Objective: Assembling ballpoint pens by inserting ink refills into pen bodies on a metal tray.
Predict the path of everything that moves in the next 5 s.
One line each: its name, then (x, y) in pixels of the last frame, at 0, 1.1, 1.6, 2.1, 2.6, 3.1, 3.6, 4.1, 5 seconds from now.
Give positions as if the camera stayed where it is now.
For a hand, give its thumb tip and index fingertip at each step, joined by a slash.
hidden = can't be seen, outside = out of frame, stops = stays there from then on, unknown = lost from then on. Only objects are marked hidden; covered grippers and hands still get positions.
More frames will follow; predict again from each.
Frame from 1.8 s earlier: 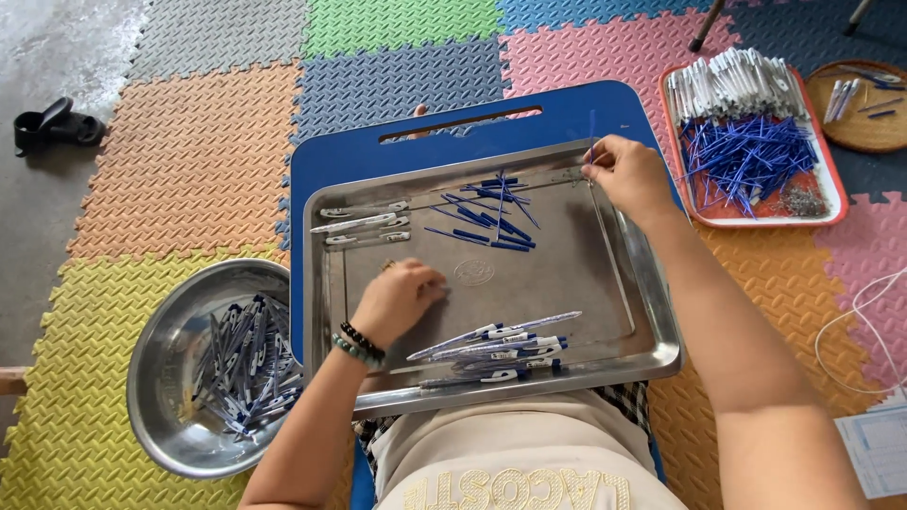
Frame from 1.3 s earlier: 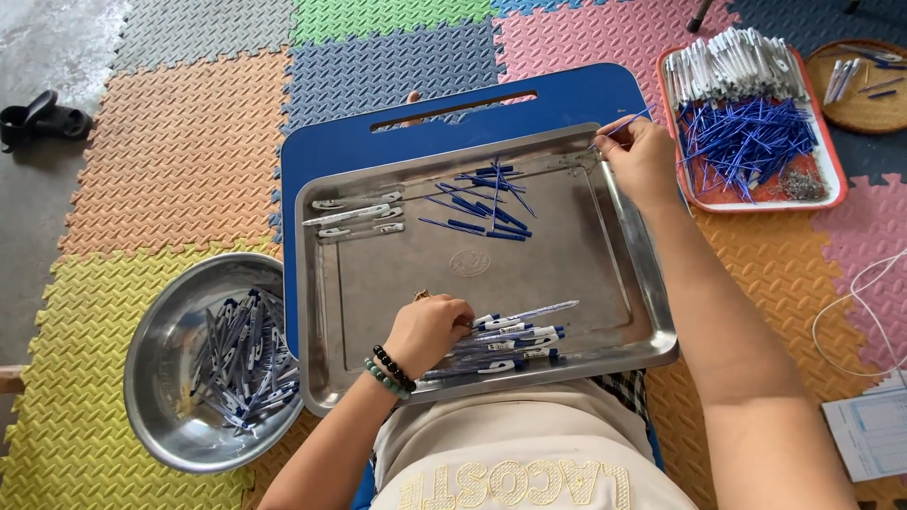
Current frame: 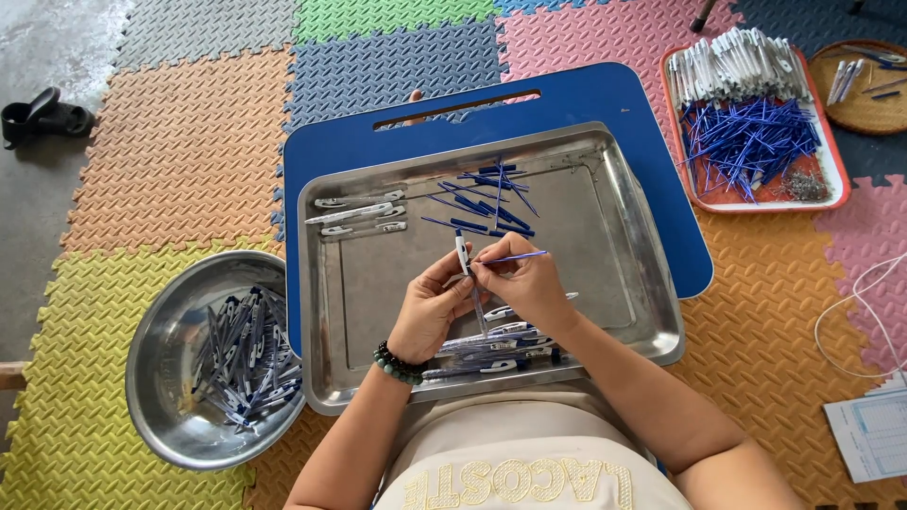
white and clear pen body: (471, 283) (483, 299) (485, 320) (467, 304) (444, 308) (441, 269) (418, 275) (358, 191) (344, 187)
blue ink refill: (510, 258) (469, 235) (469, 235) (469, 235) (469, 235) (469, 235) (469, 235) (469, 235) hidden
blue ink refill: hidden hidden hidden (479, 261) (492, 250) (491, 271) (489, 279) (559, 154) (490, 221)
left hand: (472, 280)/(468, 248) (483, 294)/(484, 264) (486, 312)/(494, 282) (460, 282)/(470, 266) (448, 279)/(460, 274) (440, 270)/(458, 272) (444, 273)/(450, 273) (348, 206)/(347, 193) (457, 268)/(454, 265)
right hand: (472, 273)/(479, 262) (483, 243)/(489, 254) (543, 194)/(532, 197) (490, 245)/(470, 258) (497, 244)/(483, 246) (488, 254)/(484, 260) (477, 273)/(472, 268) (559, 172)/(562, 167) (495, 231)/(497, 226)

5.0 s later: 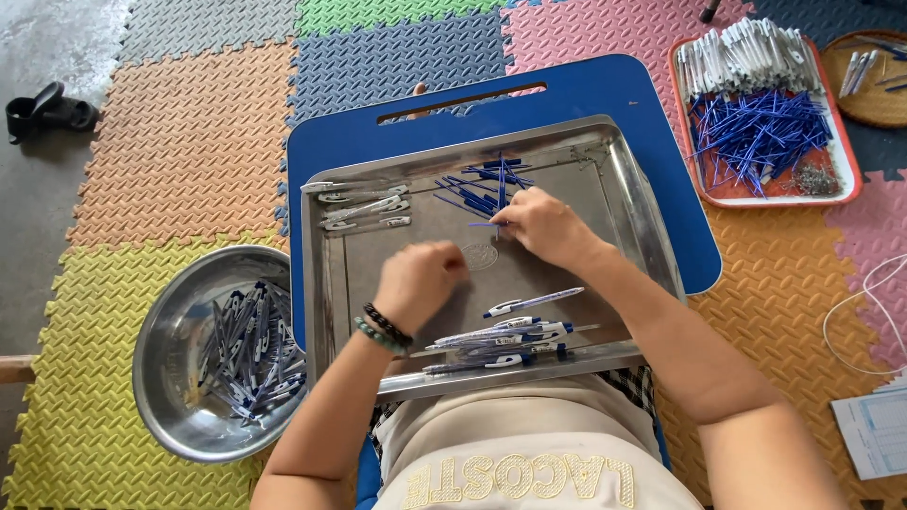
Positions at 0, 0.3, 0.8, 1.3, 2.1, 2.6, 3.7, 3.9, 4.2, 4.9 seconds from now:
white and clear pen body: (534, 302) (537, 301) (466, 274) (475, 283) (473, 281) (473, 294) (469, 318) (469, 312) (454, 315) (437, 308)
blue ink refill: (489, 224) (540, 209) (547, 216) (519, 250) (509, 275) (475, 226) stops
blue ink refill: hidden hidden hidden hidden hidden hidden (485, 250) (485, 246) (492, 252) (508, 241)
short blue pen plunger: hidden hidden (442, 235) (464, 235) (463, 234) (472, 244) (508, 218) (508, 250) (506, 302) (506, 302)
left hand: (460, 268)/(457, 266) (500, 317)/(495, 303) (451, 254)/(455, 244) (458, 261)/(467, 242) (459, 263)/(465, 244) (462, 269)/(472, 251) (466, 283)/(475, 260) (465, 276)/(473, 255) (461, 274)/(473, 266) (438, 264)/(449, 260)
right hand: (498, 230)/(500, 225) (522, 192)/(526, 207) (509, 231)/(515, 229) (478, 270)/(481, 260) (474, 278)/(476, 272) (491, 248)/(515, 196) (532, 206)/(526, 203) (494, 241)/(478, 251) (498, 243)/(487, 253) (511, 233)/(508, 232)

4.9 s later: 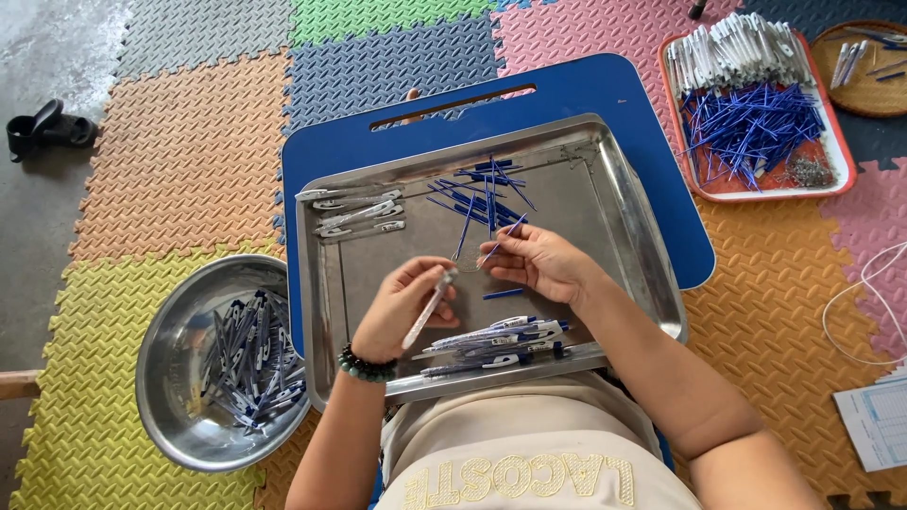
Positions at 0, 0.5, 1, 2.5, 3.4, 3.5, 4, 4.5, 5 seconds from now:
white and clear pen body: (429, 309) (353, 222) stops
white and clear pen body: hidden hidden (492, 328) (468, 280) (470, 294) (473, 296) (492, 327) (476, 312) (464, 328)
blue ink refill: (503, 241) (613, 133) hidden (519, 260) (498, 223) stops
left hand: (433, 264)/(444, 260) (335, 237)/(318, 229) (493, 332)/(494, 322) (477, 304)/(472, 255) (474, 315)/(471, 270) (477, 319)/(475, 274) (486, 348)/(494, 301) (469, 321)/(470, 277) (450, 325)/(466, 316)
right hand: (506, 232)/(502, 231) (607, 128)/(612, 127) (516, 267)/(517, 263) (474, 270)/(483, 262) (496, 252)/(506, 196) (491, 236)/(491, 216) (528, 192)/(517, 200) (499, 243)/(482, 247) (513, 243)/(493, 243)

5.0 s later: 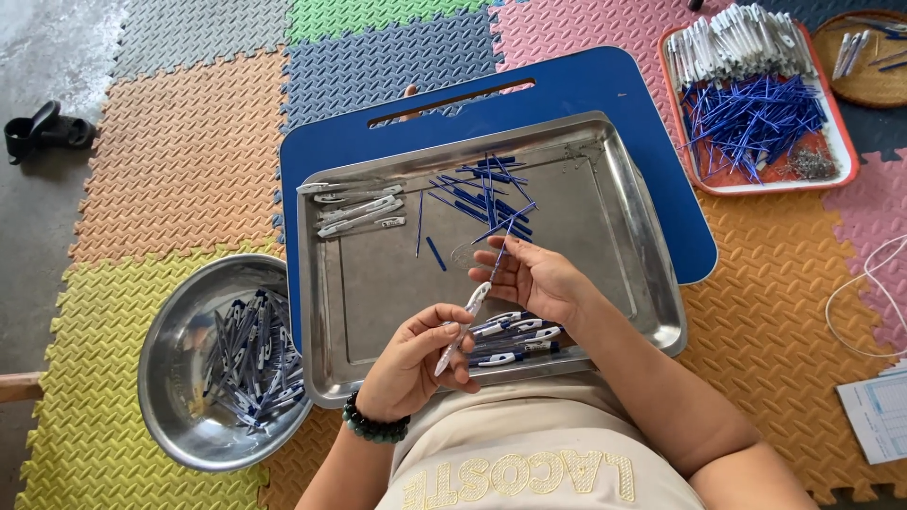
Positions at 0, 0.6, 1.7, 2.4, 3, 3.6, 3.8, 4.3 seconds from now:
white and clear pen body: (462, 327) (350, 225) (349, 204) stops
white and clear pen body: (489, 322) (489, 322) (489, 322) (458, 295) (460, 301) stops
blue ink refill: (502, 251) (582, 170) (601, 113) (521, 235) stops
left hand: (449, 325)/(464, 315) (372, 226)/(366, 217) (440, 263)/(433, 253) (457, 277)/(457, 253) (472, 286)/(472, 258) stops
right hand: (512, 240)/(491, 240) (579, 165)/(555, 166) (583, 110)/(572, 121) (489, 254)/(489, 250) (483, 265)/(485, 255) stops

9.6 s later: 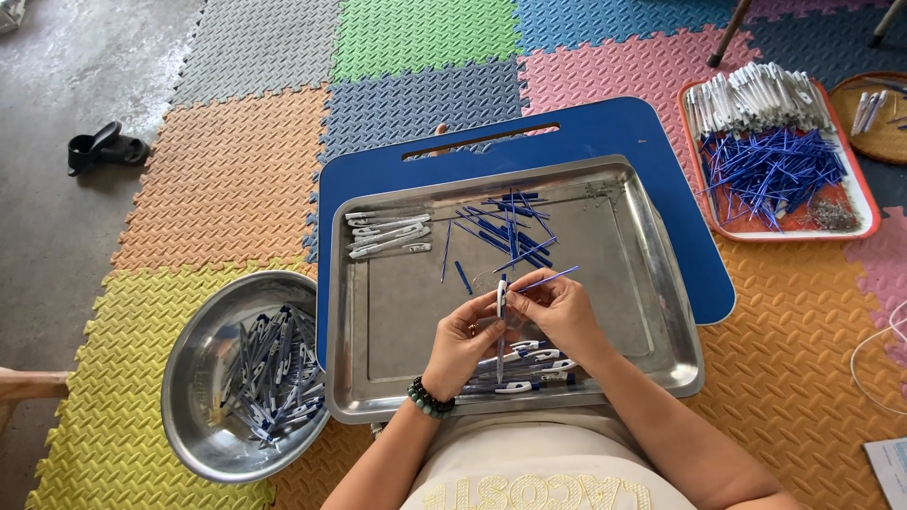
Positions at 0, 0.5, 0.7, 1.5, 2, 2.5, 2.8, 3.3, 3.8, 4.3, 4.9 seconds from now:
blue ink refill: (544, 279) (548, 286) (545, 291) (534, 303) (550, 289) (560, 276) (558, 270) (558, 271) (562, 269) (558, 273) (555, 274)
left hand: (502, 324)/(498, 293) (495, 321)/(491, 290) (496, 321)/(491, 291) (496, 318)/(487, 289) (494, 321)/(487, 292) (502, 336)/(500, 302) (505, 339)/(504, 303) (503, 342)/(506, 308) stops
right hand: (510, 298)/(513, 291) (512, 298)/(515, 290) (507, 304)/(510, 297) (499, 310)/(503, 302) (513, 299)/(513, 290) (515, 283)/(513, 285) (519, 283)/(515, 286) (524, 284)/(512, 285) (525, 279)/(513, 275) (518, 289)/(515, 289) (517, 292)/(513, 292)

